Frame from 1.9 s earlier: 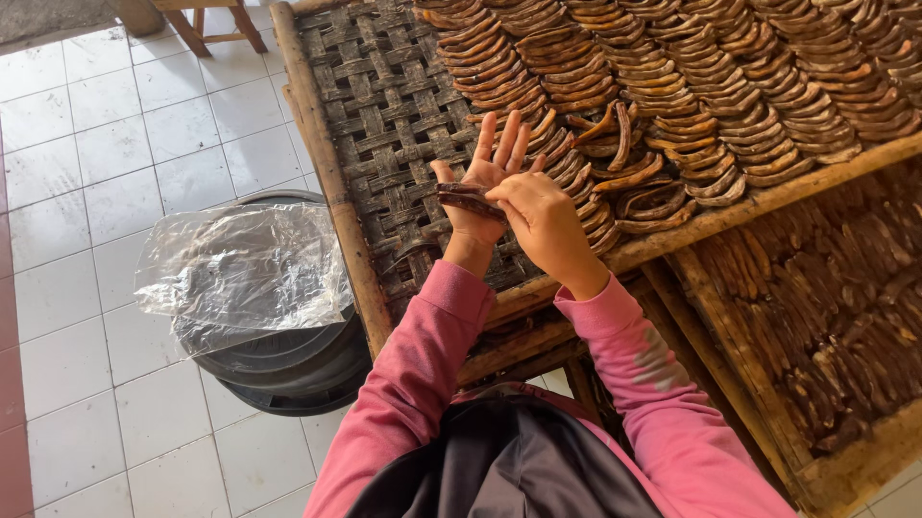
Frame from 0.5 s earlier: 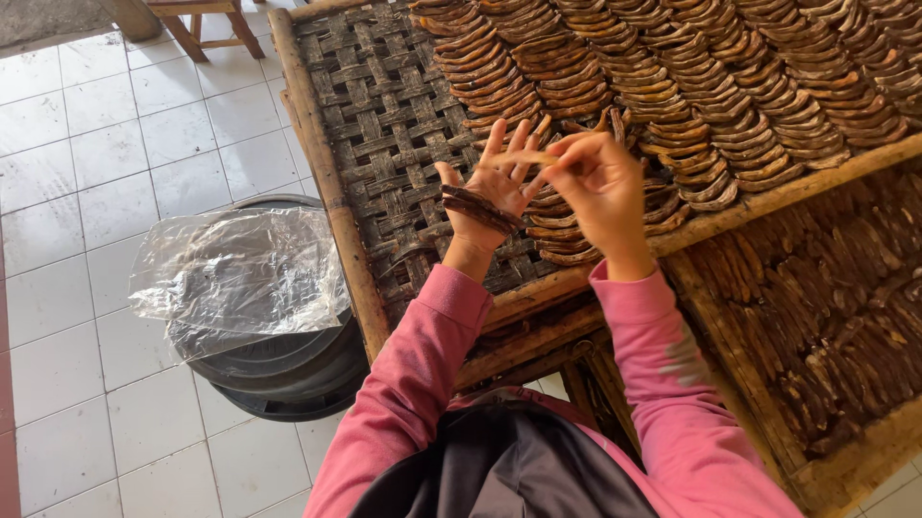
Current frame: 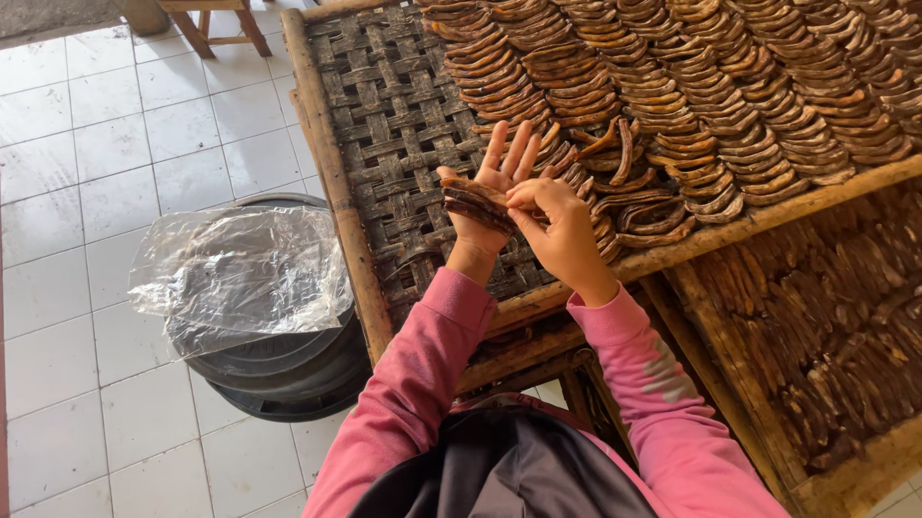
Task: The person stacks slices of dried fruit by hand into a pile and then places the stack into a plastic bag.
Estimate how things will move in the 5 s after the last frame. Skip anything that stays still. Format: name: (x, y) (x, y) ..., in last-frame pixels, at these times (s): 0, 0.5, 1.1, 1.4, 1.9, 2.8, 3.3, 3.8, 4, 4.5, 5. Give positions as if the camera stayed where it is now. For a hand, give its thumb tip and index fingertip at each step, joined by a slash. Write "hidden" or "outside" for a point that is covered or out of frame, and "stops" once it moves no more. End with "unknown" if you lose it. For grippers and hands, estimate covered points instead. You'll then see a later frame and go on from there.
orange-brown dried banana slice: (599, 142) (600, 143) (657, 27) (642, 49) (571, 96) (470, 185) (472, 183) (480, 181) (474, 180) (474, 182) hidden
thin dried banana slice: hidden hidden hidden hidden hidden hidden hidden hidden hidden (561, 124) (484, 170)
left hand: (431, 163)/(504, 121) (431, 167)/(500, 124) (431, 172)/(495, 128) (429, 170)/(494, 127) (429, 163)/(496, 123) (425, 167)/(486, 121) (434, 161)/(490, 122) (424, 164)/(478, 122) (419, 167)/(471, 124) (421, 167)/(469, 127) (435, 156)/(493, 118)
right hand: (509, 207)/(513, 200) (618, 134)/(608, 120) (652, 49)/(658, 45) (633, 61)/(643, 54) (577, 103)/(578, 71) (490, 194)/(491, 179) (492, 189)/(484, 181) (548, 180)/(560, 165) (538, 201)/(548, 185) (557, 145)/(559, 134) (515, 167)/(510, 159)

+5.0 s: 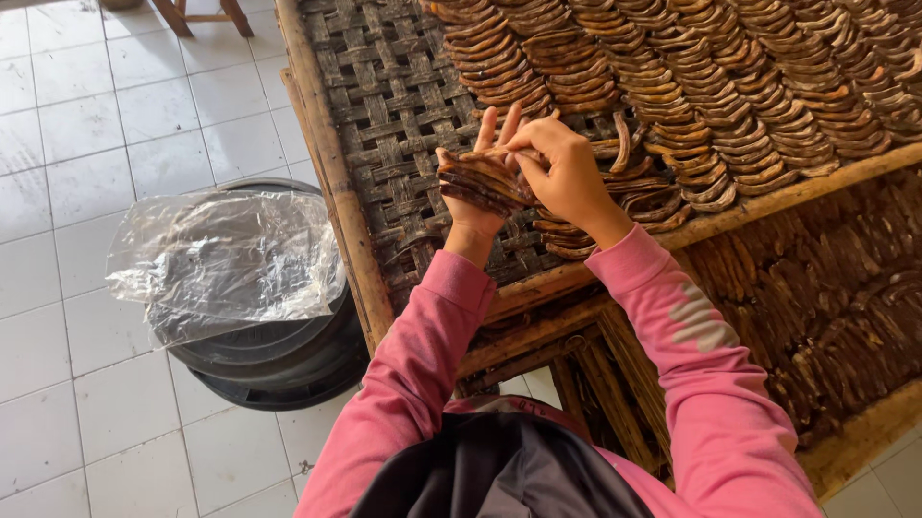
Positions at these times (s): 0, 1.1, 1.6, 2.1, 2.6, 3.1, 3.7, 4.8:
thin dried banana slice: (487, 155) (482, 152) (477, 164) (472, 167) hidden hidden hidden hidden
curved dried banana slice: hidden hidden hidden (556, 152) (463, 164) (490, 155) (486, 143) hidden
curved dried banana slice: hidden hidden hidden hidden hidden hidden (569, 215) (513, 144)
left hand: (434, 141)/(494, 104) (426, 140)/(481, 102) (418, 157)/(472, 118) (415, 148)/(482, 115) (409, 143)/(479, 101) (422, 146)/(490, 107) (420, 137)/(487, 95) (428, 140)/(503, 101)
right hand: (518, 153)/(514, 144) (559, 257)/(568, 241) (646, 208)/(639, 192) (617, 136)/(611, 124) (515, 180)/(507, 176) (546, 187)/(536, 172) (564, 243)/(547, 232) (549, 167)/(548, 158)

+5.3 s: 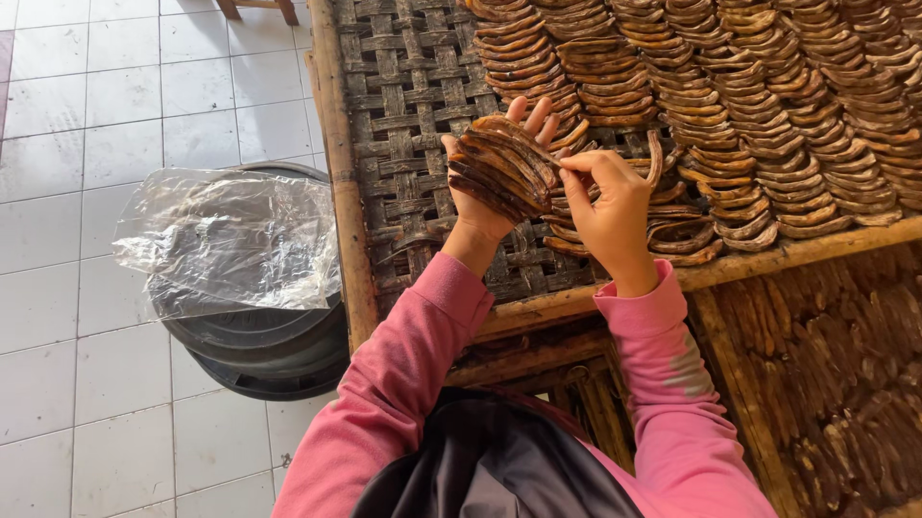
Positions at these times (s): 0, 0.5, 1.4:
brown dried banana slice: hidden (564, 219) (645, 159)
right hand: (563, 169)/(564, 160) (560, 232)/(565, 207) (682, 157)/(690, 130)

